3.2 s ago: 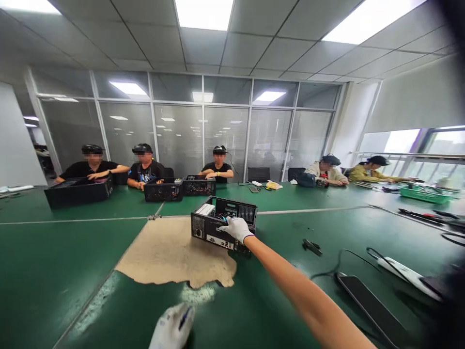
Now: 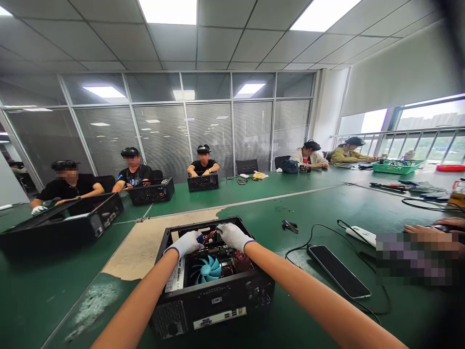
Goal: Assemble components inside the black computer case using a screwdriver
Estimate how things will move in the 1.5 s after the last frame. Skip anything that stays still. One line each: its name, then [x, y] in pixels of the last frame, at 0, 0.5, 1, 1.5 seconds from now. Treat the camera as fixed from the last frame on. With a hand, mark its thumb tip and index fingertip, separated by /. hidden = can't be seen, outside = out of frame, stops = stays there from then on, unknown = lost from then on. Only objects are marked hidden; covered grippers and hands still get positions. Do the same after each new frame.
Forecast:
black computer case with teal fan: [213, 274] [213, 271] [191, 284] [7, 313]
left hand: [202, 247]/[201, 245] [198, 233]/[200, 235] [205, 286]/[201, 282] [275, 287]/[263, 284]
right hand: [219, 232]/[218, 234] [228, 219]/[226, 217] unknown

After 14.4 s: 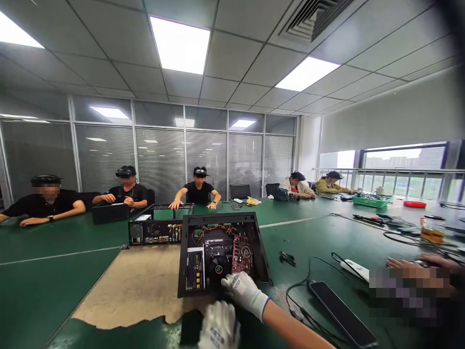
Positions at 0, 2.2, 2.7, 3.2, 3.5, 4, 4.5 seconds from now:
black computer case with black fan: [222, 254] [218, 296] [140, 316] [38, 308] [38, 308] hidden hidden
right hand: [227, 293]/[226, 287] [238, 267]/[237, 247] [200, 282]/[196, 274] [219, 305]/[216, 310] [238, 310]/[230, 309] [235, 311]/[229, 311] [234, 311]/[229, 311]

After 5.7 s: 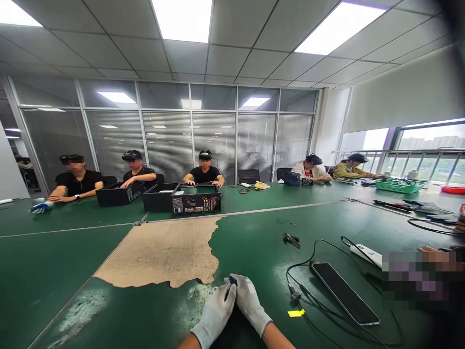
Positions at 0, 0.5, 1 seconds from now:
black open-frame computer case: [196, 200] [193, 213] [190, 228]
right hand: [232, 281]/[229, 281] [199, 224]/[198, 210] [194, 240]/[197, 232]

